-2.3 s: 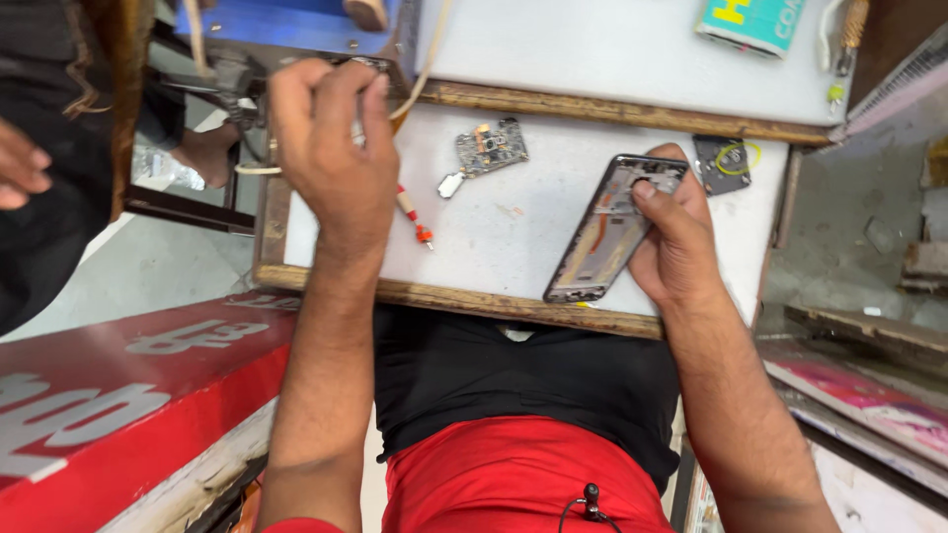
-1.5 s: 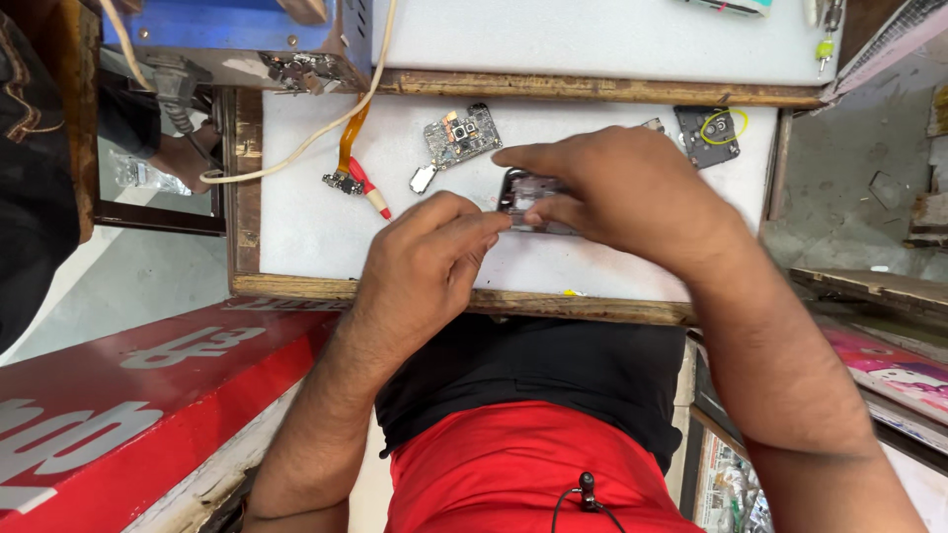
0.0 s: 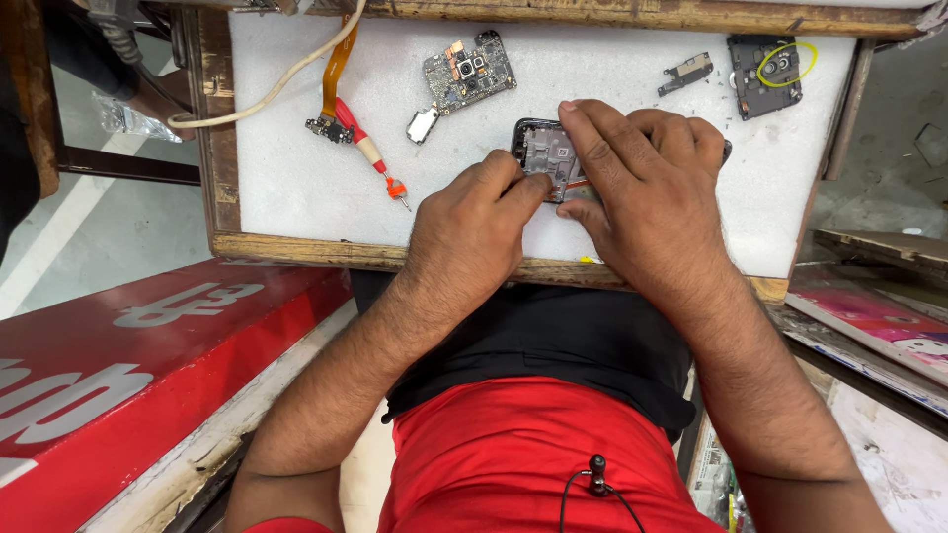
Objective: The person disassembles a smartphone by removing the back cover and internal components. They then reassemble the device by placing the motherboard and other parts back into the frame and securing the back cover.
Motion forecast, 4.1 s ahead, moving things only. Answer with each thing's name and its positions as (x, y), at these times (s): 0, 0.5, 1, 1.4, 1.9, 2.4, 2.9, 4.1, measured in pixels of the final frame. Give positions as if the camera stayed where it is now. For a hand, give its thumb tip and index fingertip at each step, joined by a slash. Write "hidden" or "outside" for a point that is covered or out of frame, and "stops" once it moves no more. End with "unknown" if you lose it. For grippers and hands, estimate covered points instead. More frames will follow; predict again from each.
smartphone mid-frame with orange flex cable: (615, 163) (617, 166) (616, 166) (617, 164) (616, 165) (609, 160) (591, 165) (593, 139)
left hand: (526, 201)/(541, 180) (534, 205)/(544, 189) (522, 195)/(544, 176) (524, 199)/(543, 183) (547, 204)/(544, 190) (547, 203)/(543, 192) (474, 211)/(458, 204) (520, 132)/(511, 106)
right hand: (559, 217)/(564, 110) (566, 215)/(564, 113) (560, 219)/(566, 112) (558, 217)/(565, 110) (567, 213)/(567, 111) (568, 220)/(567, 114) (568, 223)/(551, 152) (611, 123)/(602, 76)

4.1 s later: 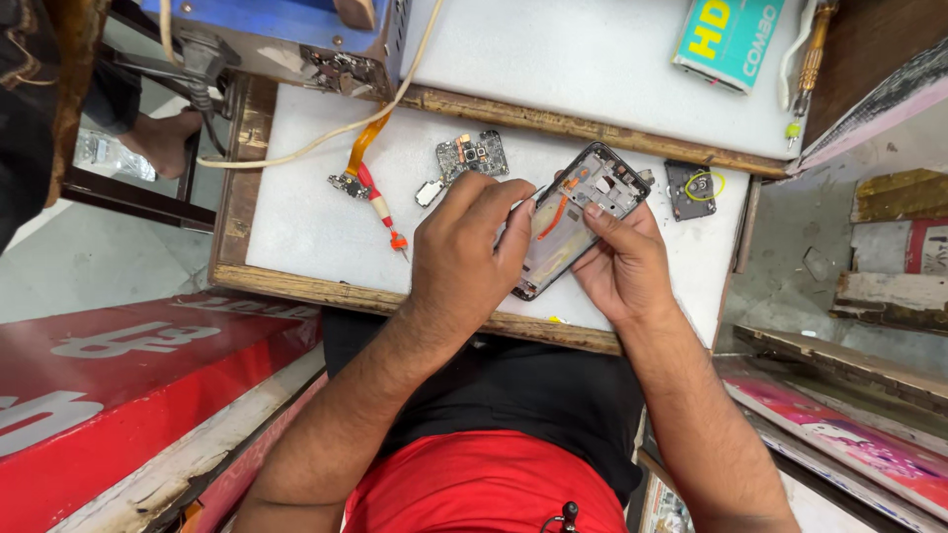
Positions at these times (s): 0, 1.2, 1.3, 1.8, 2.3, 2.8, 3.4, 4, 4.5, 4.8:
thin metal blade tool: (523, 200) hidden hidden (497, 240) (494, 226) (496, 242) (492, 271) hidden hidden hidden
left hand: (527, 209)/(523, 189) (529, 221)/(525, 206) (529, 222)/(525, 205) (529, 217)/(525, 206) (531, 215)/(528, 213) (516, 238)/(513, 223) (517, 241)/(513, 223) (517, 234)/(518, 219) (529, 230)/(520, 207) (508, 218)/(513, 188)
right hand: (590, 210)/(583, 175) (586, 212)/(584, 178) (586, 212)/(583, 178) (584, 212)/(588, 176) (585, 215)/(585, 180) (590, 225)/(590, 205) (588, 227)/(584, 203) (587, 221)/(593, 196) (583, 218)/(598, 179) (586, 217)/(598, 179)

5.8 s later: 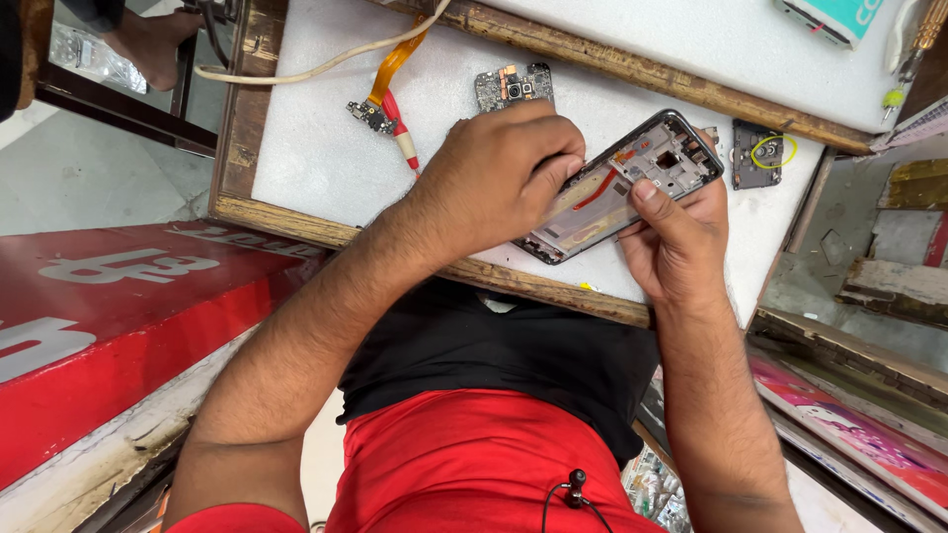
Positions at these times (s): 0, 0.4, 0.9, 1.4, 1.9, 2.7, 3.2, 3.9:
smartphone mid-frame with orange flex cable: (616, 187) (616, 190) (644, 205) (637, 206) (635, 194) (635, 196) (639, 194) (639, 189)
thin metal blade tool: hidden (521, 157) (533, 177) (547, 201) (565, 216) (561, 207) hidden hidden
left hand: (577, 161)/(570, 158) (560, 156)/(555, 158) (521, 173)/(501, 167) (570, 193)/(579, 166) (599, 191)/(604, 165) (593, 187)/(601, 164) (604, 196)/(607, 172) (592, 170)/(605, 128)
right hand: (640, 185)/(662, 142) (647, 190)/(658, 150) (675, 194)/(703, 137) (661, 200)/(696, 156) (650, 194)/(685, 138) (648, 194)/(685, 136) (651, 193)/(683, 150) (650, 187)/(697, 132)

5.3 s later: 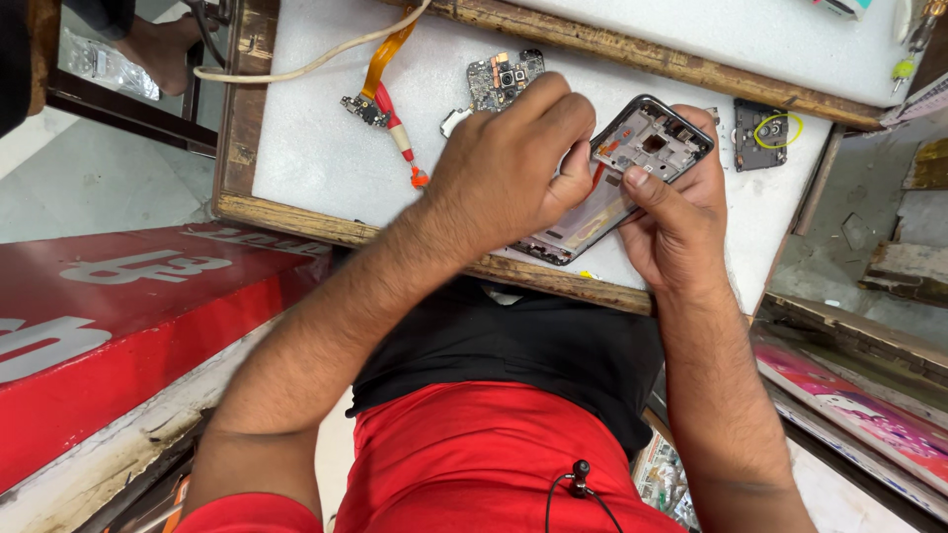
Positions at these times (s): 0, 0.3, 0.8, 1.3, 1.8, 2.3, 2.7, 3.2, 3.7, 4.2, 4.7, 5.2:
smartphone mid-frame with orange flex cable: (613, 179) (613, 180) (612, 183) (616, 184) (649, 201) (645, 220) (631, 214) (633, 206) (641, 255) (653, 260) (642, 262) (640, 224)
thin metal blade tool: (563, 160) (566, 152) (546, 159) hidden hidden hidden hidden hidden (590, 242) (599, 259) (599, 249) (585, 201)
left hand: (581, 145)/(575, 129) (575, 148)/(571, 135) (593, 142)/(581, 140) (564, 132)/(561, 138) (528, 136)/(522, 144) (541, 159)/(549, 177) (515, 141)/(495, 146) (519, 143)/(492, 142) (627, 238)/(634, 204) (644, 254)/(650, 220) (628, 247)/(637, 219) (586, 215)/(606, 160)
right hand: (629, 172)/(664, 116) (632, 173)/(662, 120) (628, 174)/(659, 122) (638, 174)/(667, 125) (681, 178)/(705, 102) (673, 192)/(694, 125) (647, 193)/(686, 132) (649, 190)/(691, 117) (668, 209)/(652, 116) (677, 214)/(625, 126) (666, 216)/(639, 127) (665, 192)/(678, 102)

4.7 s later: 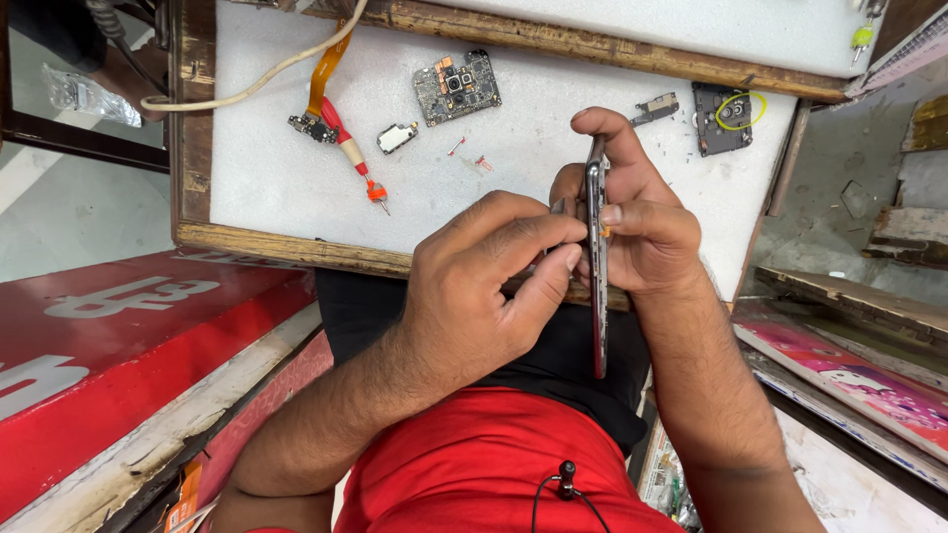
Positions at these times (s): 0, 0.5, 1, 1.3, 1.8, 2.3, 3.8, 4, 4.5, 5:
smartphone mid-frame with orange flex cable: (597, 264) (593, 224) (594, 179) (596, 180) (597, 178) (594, 175) (580, 164) (582, 172) (555, 186) (631, 138)
thin metal blade tool: (539, 259) (518, 211) hidden hidden hidden hidden hidden (476, 200) (526, 205) (576, 209)
left hand: (570, 255)/(574, 225) (523, 225)/(534, 168) (516, 222)/(513, 192) (518, 220)/(516, 191) (519, 218)/(515, 186) (517, 212)/(513, 184) (506, 183)/(503, 154) (495, 196)/(491, 180) (556, 184)/(561, 165) (592, 199)/(597, 174)
right hand: (616, 215)/(583, 123) (612, 191)/(621, 94) (606, 174)/(643, 114) (605, 174)/(646, 120) (604, 173)/(648, 129) (603, 173)/(646, 129) (592, 158)/(646, 124) (613, 173)/(661, 110) (646, 222)/(608, 186) (705, 128)/(612, 90)

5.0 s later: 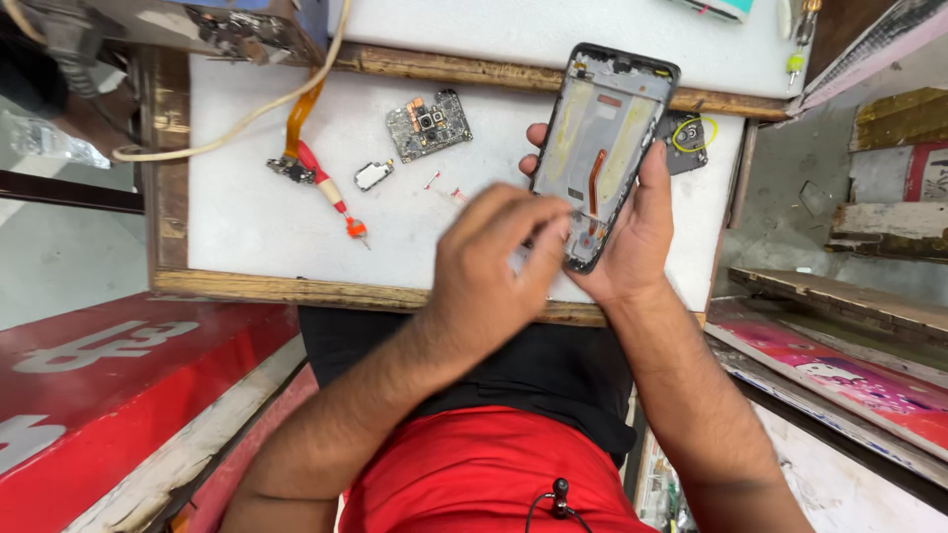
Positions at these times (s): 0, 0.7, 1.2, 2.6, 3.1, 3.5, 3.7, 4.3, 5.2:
smartphone mid-frame with orange flex cable: (600, 158) (614, 170) (627, 180) (614, 184) (618, 184) (634, 184) (637, 183) (642, 186) (644, 188)
left hand: (566, 219)/(569, 196) (593, 257)/(592, 232) (601, 270)/(596, 247) (558, 288)/(557, 266) (556, 306)/(557, 263) (567, 305)/(570, 274) (576, 301)/(571, 276) (579, 300)/(580, 270) (580, 302)/(582, 270)
right hand: (668, 148)/(580, 114) (679, 192)/(592, 141) (685, 212)/(609, 157) (686, 193)/(590, 168) (690, 193)/(591, 165) (700, 206)/(610, 167) (705, 206)/(614, 166) (704, 212)/(618, 168) (703, 213)/(621, 169)

